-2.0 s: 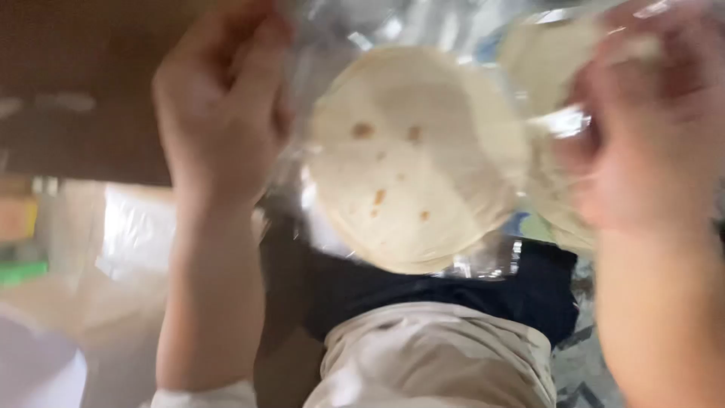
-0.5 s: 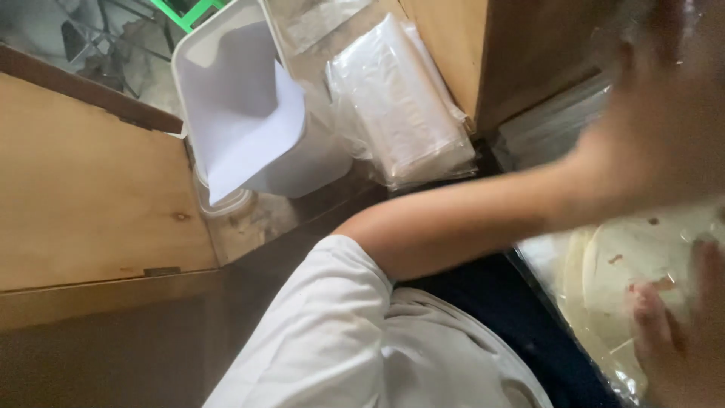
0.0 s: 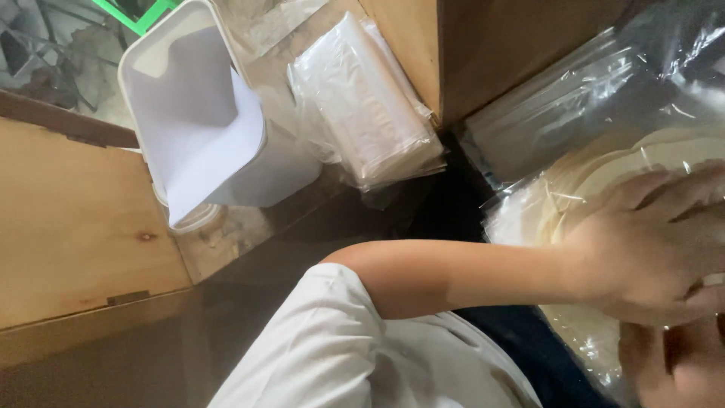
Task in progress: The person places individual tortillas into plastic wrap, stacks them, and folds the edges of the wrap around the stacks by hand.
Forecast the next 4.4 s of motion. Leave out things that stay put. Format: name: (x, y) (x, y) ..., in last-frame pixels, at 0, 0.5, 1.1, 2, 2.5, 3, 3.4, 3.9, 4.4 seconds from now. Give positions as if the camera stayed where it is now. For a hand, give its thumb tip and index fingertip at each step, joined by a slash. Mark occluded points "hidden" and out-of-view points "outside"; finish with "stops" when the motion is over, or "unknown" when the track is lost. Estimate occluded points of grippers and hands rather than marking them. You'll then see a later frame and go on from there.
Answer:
clear plastic sheet: hidden hidden hidden hidden hidden hidden hidden (688, 120) outside
left hand: outside outside outside (701, 349)/(692, 309) outside outside (605, 241)/(657, 248) (715, 75)/(696, 64) outside

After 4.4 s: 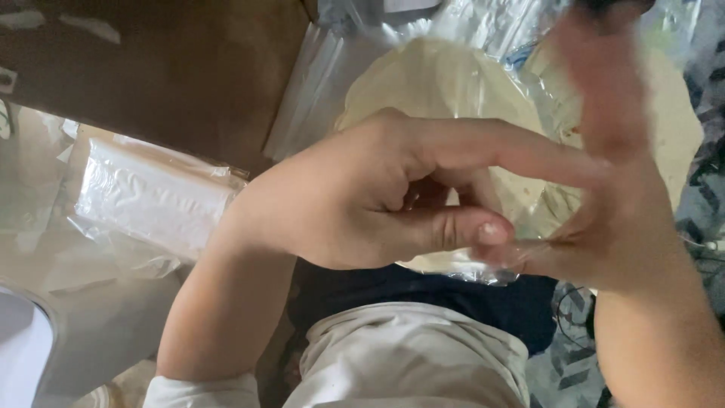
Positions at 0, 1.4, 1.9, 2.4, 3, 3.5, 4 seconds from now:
clear plastic sheet: (521, 170) (467, 110) (448, 135) (472, 116) (445, 161) (451, 163) (451, 163)
tortilla with a large dark brown patch: (634, 136) (634, 136) (634, 136) (634, 136) (634, 136) (634, 136) (641, 151)
left hand: (495, 216)/(559, 148) (368, 31)/(375, 7) (353, 113)/(360, 77) (345, 103)/(359, 67) (351, 180)/(338, 136) (443, 167)/(444, 110) (479, 195)/(462, 122)
right hand: (517, 204)/(558, 136) (620, 62)/(610, 63) (551, 104)/(574, 101) (609, 98)/(640, 69) (539, 163)/(600, 121) (468, 193)/(488, 136) (558, 193)/(570, 174)

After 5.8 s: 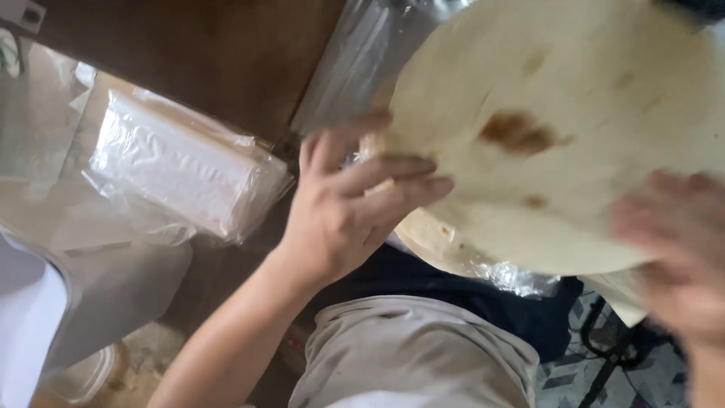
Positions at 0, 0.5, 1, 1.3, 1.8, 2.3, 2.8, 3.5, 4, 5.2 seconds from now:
tortilla with a large dark brown patch: (555, 130) (486, 149) stops
clear plastic sheet: hidden (356, 72) (346, 78) (472, 124) (566, 185) (567, 159) (604, 180) (469, 152) (494, 150) (494, 150)
left hand: (423, 200)/(443, 184) (338, 126)/(331, 106) (287, 32)/(289, 36) (403, 109)/(393, 118) (526, 260)/(522, 223) (333, 29)/(335, 6) (594, 144)/(564, 46) (402, 127)/(365, 57) (512, 174)/(510, 118) (585, 193)/(603, 137)
right hand: (636, 241)/(633, 226) (591, 210)/(612, 184) (602, 200)/(615, 184) (601, 235)/(589, 211) (595, 261)/(585, 245) outside/(714, 259) outside (573, 180)/(629, 178) (606, 192)/(633, 183) unknown

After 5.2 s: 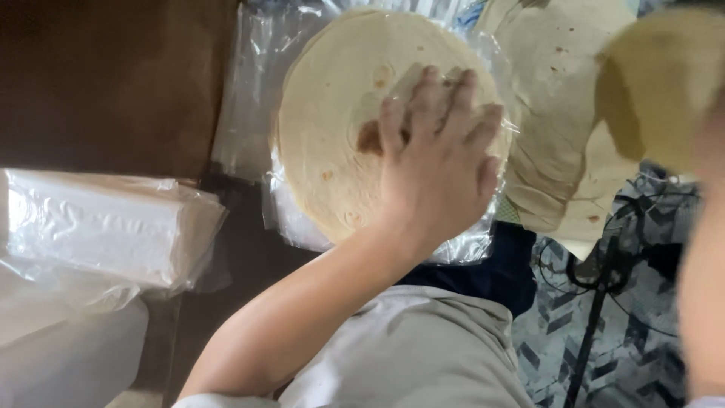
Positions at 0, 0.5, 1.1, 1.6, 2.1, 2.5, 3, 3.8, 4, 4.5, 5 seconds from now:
tortilla with two small brown spots: hidden hidden (404, 94) (392, 145) stops
clear plastic sheet: hidden hidden hidden (261, 103) (257, 102) (384, 150) (418, 149) (533, 151) (490, 125) (393, 148) (394, 144)
left hand: (489, 160)/(489, 105) (540, 253)/(546, 200) (308, 206)/(320, 182) (269, 157)/(258, 147) (176, 94)/(195, 108) (439, 245)/(431, 232) (284, 128)/(306, 127) (441, 117)/(406, 55) (377, 110)/(339, 38) (307, 153)/(307, 131) (407, 175)/(398, 124)

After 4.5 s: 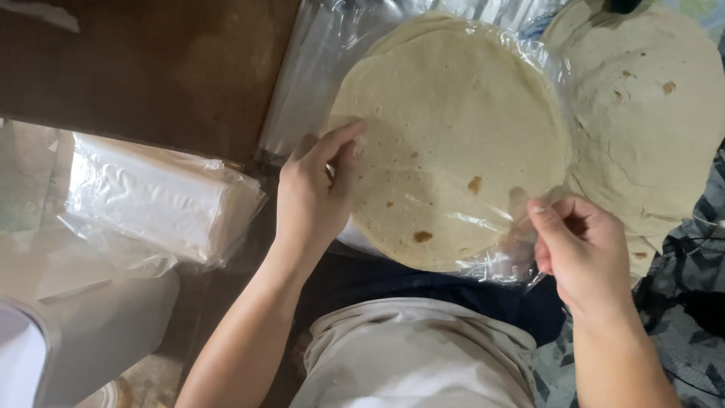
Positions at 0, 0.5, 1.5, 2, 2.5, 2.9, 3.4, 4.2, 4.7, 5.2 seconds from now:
tortilla with light brown flecks: (646, 113) (645, 119) (622, 209) (580, 373) (471, 117) (440, 141) stops
clear plastic sheet: hidden hidden hidden hidden hidden (303, 85) (311, 76) (532, 197) (614, 205) (565, 164)
left hand: (355, 148)/(359, 126) (457, 183)/(457, 130) (353, 203)/(323, 106) (517, 349)/(508, 264) (367, 196)/(383, 179) (295, 140)/(288, 120) (291, 113)/(290, 114) (484, 270)/(462, 251) (511, 274)/(513, 258) (492, 248)/(467, 219)
right hand: (538, 206)/(545, 225) (577, 125)/(586, 113) unknown

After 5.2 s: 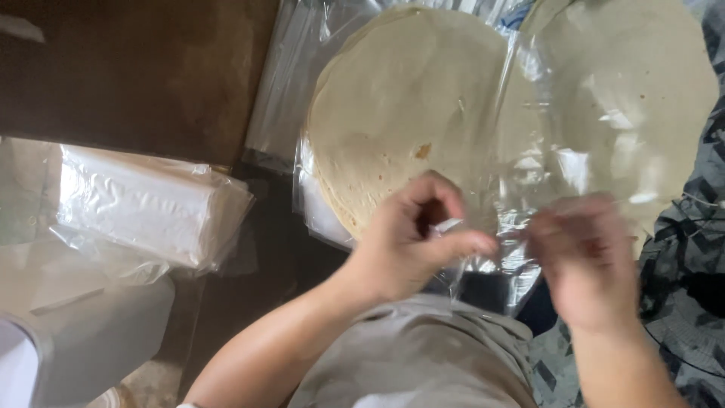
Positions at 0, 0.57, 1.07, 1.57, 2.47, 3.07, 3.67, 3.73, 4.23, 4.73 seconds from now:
clear plastic sheet: (555, 159) (513, 164) (540, 157) (605, 176) (547, 122) (431, 151) (439, 148) stops
left hand: (484, 246)/(458, 218) (395, 186)/(385, 173) (353, 152)/(374, 143) (422, 100)/(403, 41) (469, 103)/(436, 30) (330, 161)/(289, 106) (332, 169)/(297, 111) (376, 161)/(361, 98) (481, 166)/(448, 86) (475, 203)/(453, 134)
right hand: (548, 227)/(558, 235) (587, 223)/(582, 221) (702, 270)/(691, 271) outside/(686, 83) (715, 104)/(648, 16) (536, 125)/(590, 90) (535, 143)/(580, 95) (500, 144)/(524, 90) (588, 121)/(594, 94) (575, 141)/(579, 148)

